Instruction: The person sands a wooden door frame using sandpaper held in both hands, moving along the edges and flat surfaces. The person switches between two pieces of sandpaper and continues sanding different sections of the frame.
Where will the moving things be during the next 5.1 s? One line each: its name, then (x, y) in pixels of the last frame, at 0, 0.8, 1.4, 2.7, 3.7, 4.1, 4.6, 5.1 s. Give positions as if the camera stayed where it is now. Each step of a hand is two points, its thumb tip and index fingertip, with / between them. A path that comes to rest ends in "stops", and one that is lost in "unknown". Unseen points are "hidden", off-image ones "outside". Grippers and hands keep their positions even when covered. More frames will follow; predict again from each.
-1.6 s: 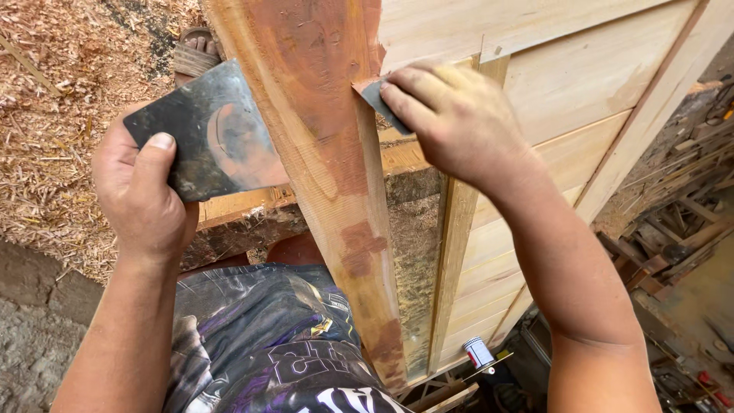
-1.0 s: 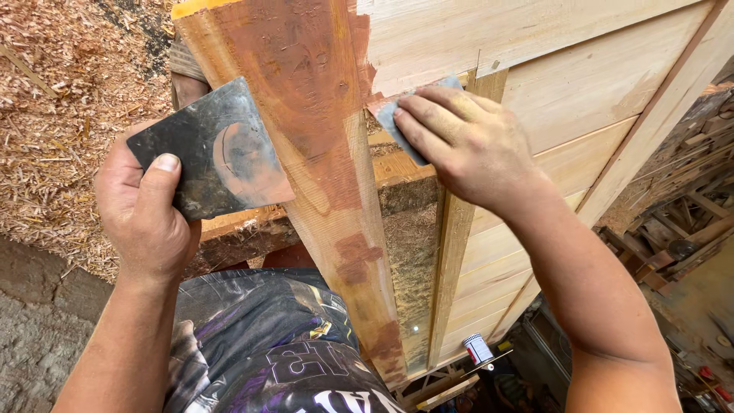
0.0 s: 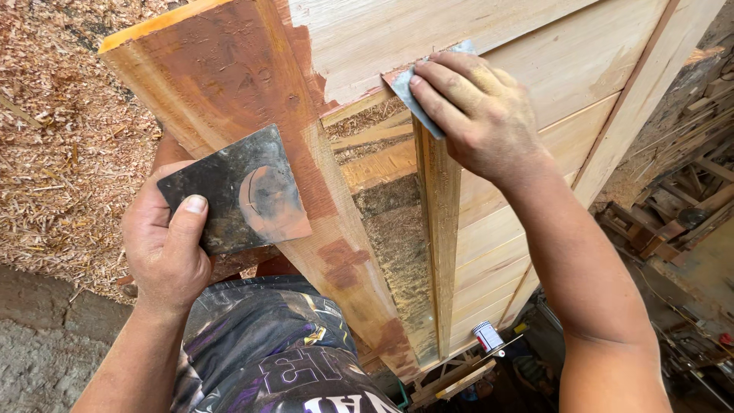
larger dark metal scraper with putty smear: (237, 190) (256, 201) (233, 211) (228, 217) (77, 347) outside outside (501, 26)
smaller dark metal scraper: (427, 89) (436, 98) (358, 112) (350, 283) (109, 389) (2, 371) (248, 120) (298, 90)
left hand: (196, 202)/(206, 178) (218, 210)/(230, 184) (193, 220)/(207, 196) (183, 213)/(206, 187) (81, 323)/(124, 301) outside outside (547, 10)/(522, 37)
right hand: (435, 96)/(422, 81) (436, 93)/(425, 81) (370, 102)/(352, 103) (339, 297)/(349, 267) (110, 392)/(125, 372) outside/(71, 312) (234, 110)/(265, 115) (294, 97)/(292, 103)

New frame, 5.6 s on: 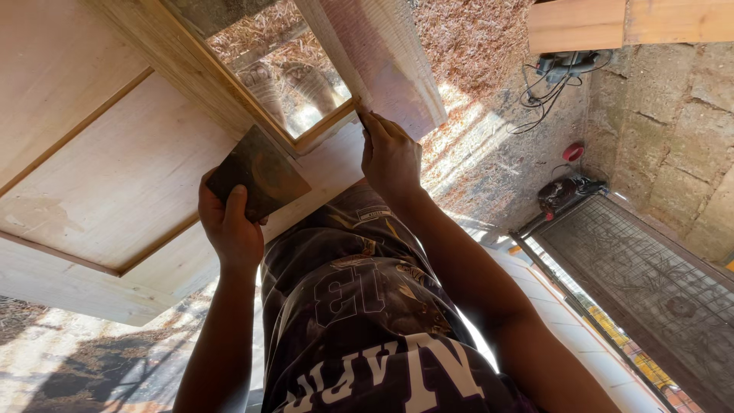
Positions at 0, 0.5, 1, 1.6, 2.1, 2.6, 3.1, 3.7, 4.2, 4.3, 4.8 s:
larger dark metal scraper with putty smear: (258, 174) (259, 170) (261, 193) (299, 228) (303, 227) (364, 202) (378, 187) (373, 188) (373, 193) stops
smaller dark metal scraper: (365, 116) (372, 121) (301, 204) (334, 226) (301, 166) (296, 172) (301, 155) (281, 124) (277, 95) (270, 96) (256, 82)
left hand: (241, 188)/(236, 171) (241, 178)/(235, 161) (246, 205)/(241, 185) (286, 238)/(278, 221) (302, 239)/(292, 228) (368, 211)/(357, 207) (383, 197)/(371, 192) (379, 199)/(368, 195) (377, 205)/(366, 200) (377, 207)/(365, 203) (374, 210)/(360, 205)
right hand: (375, 126)/(370, 109) (385, 118)/(379, 103) (320, 210)/(310, 187) (340, 217)/(319, 223) (308, 167)/(296, 166) (292, 164)/(285, 169) (303, 149)/(297, 162) (293, 120)/(285, 133) (277, 92)/(273, 103) (278, 95)/(271, 104) (259, 79)/(258, 88)

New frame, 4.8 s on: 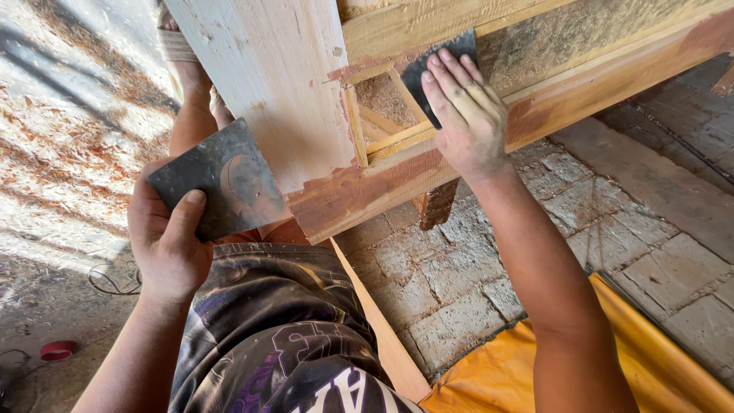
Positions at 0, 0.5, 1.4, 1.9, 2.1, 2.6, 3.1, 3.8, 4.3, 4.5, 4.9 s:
larger dark metal scraper with putty smear: (220, 181) (226, 177) (268, 151) (330, 151) (357, 183) (321, 153) (315, 231) (322, 208) (345, 183) (349, 179) (355, 171)
smaller dark metal scraper: (438, 73) (393, 72) (406, 145) (439, 228) (426, 261) (430, 148) (434, 40) (459, 33) (485, 43) (498, 37) (518, 30)
left hand: (194, 193)/(186, 161) (199, 190)/(193, 160) (243, 161)/(234, 129) (304, 150)/(310, 126) (329, 178)/(337, 147) (303, 171)/(295, 140) (299, 250)/(286, 232) (304, 225)/(292, 203) (325, 196)/(316, 175) (329, 193)/(320, 171) (335, 184)/(328, 162)
right hand: (441, 79)/(426, 69) (402, 84)/(398, 71) (419, 162)/(419, 136) (412, 253)/(405, 235) (431, 267)/(430, 245) (428, 225)/(407, 231) (446, 38)/(432, 32) (474, 43)/(457, 33) (492, 43)/(474, 31) (508, 36)/(488, 25) (527, 39)/(509, 23)

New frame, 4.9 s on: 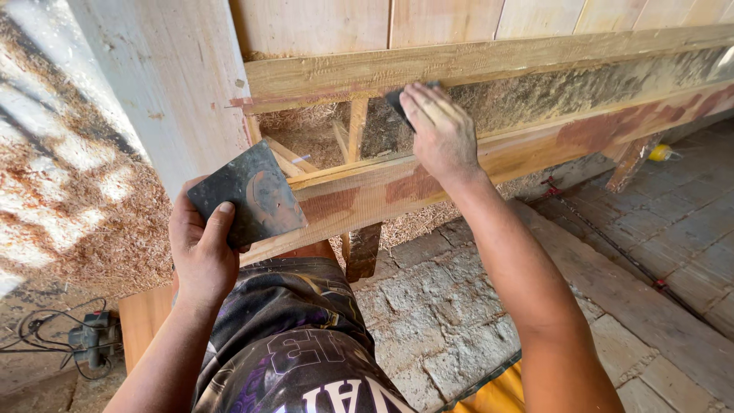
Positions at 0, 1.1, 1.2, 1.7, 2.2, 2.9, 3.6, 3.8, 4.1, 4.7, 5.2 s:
larger dark metal scraper with putty smear: (249, 195) (352, 180) (349, 176) (287, 167) (270, 193) (266, 200) (246, 203) (240, 205) (225, 206) (389, 249) (469, 357)
smaller dark metal scraper: (409, 102) (408, 216) (401, 224) (407, 141) (388, 108) (361, 113) (309, 99) (330, 134) (361, 187) (422, 291) (453, 380)
left hand: (225, 204)/(222, 184) (334, 182)/(331, 165) (328, 180)/(326, 162) (268, 171)/(260, 151) (254, 199)/(248, 183) (249, 206)/(242, 189) (228, 213)/(219, 194) (219, 216)/(210, 197) (203, 209)/(193, 188) (371, 251)/(372, 225) (466, 359)/(470, 344)
right hand: (418, 110)/(402, 96) (410, 222)/(402, 218) (402, 228)/(397, 209) (410, 136)/(389, 138) (395, 98)/(380, 93) (364, 105)/(352, 101) (317, 109)/(308, 103) (302, 115)/(290, 107) (281, 113)/(266, 104) (429, 307)/(439, 280) (454, 386)/(464, 373)

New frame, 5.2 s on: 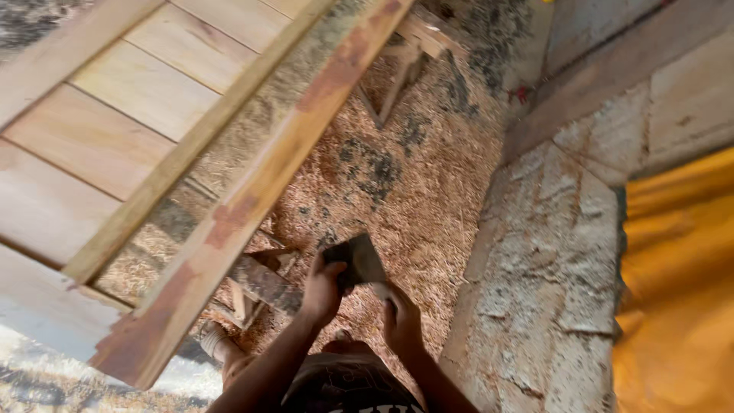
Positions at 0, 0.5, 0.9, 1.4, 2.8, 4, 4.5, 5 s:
larger dark metal scraper with putty smear: (354, 262) (450, 255) (483, 205) (509, 126) (492, 62) (486, 54) (474, 52) (462, 54)
smaller dark metal scraper: (383, 293) (469, 303) (496, 261) (548, 125) (520, 50) (515, 18) (505, 55) (502, 44)
left hand: (343, 264)/(343, 253) (440, 251)/(439, 237) (474, 198)/(473, 188) (503, 110)/(505, 110) (482, 57)/(477, 57) (473, 46)/(472, 45) (462, 46)/(456, 45) (454, 50)/(448, 55)
right hand: (390, 296)/(387, 278) (473, 305)/(466, 294) (502, 260)/(501, 253) (551, 113)/(557, 115) (514, 46)/(511, 50) (512, 12)/(512, 10) (502, 44)/(506, 42) (497, 46)/(497, 46)

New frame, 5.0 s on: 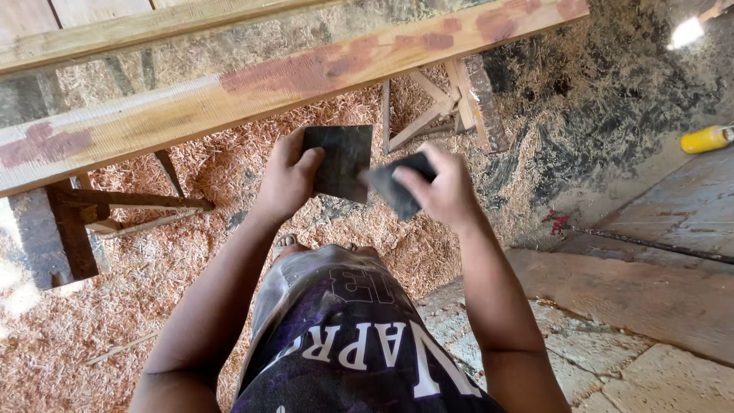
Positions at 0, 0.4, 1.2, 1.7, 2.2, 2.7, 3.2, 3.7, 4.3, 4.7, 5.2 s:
larger dark metal scraper with putty smear: (338, 162) (333, 154) (349, 214) (336, 213) (328, 175) (333, 166) (360, 189) (354, 165) (341, 176) (328, 178) (293, 202)
smaller dark metal scraper: (400, 185) (398, 178) (408, 169) (388, 173) (389, 162) (375, 214) (406, 155) (356, 229) (374, 172) (377, 157) (368, 164)
left hand: (319, 151)/(322, 150) (315, 155)/(317, 140) (339, 191)/(354, 187) (329, 189)/(345, 179) (308, 162)/(317, 156) (305, 151)/(320, 139) (369, 174)/(375, 190) (359, 155)/(362, 166) (349, 158)/(364, 167) (334, 155)/(349, 169) (304, 171)/(304, 194)
right hand: (388, 184)/(395, 182) (389, 171)/(396, 173) (397, 165)/(413, 156) (382, 168)/(396, 161) (385, 159)/(395, 156) (372, 207)/(379, 200) (421, 141)/(417, 141) (365, 201)/(369, 200) (383, 162)/(384, 164) (389, 151)/(383, 147) (367, 145)/(354, 143)

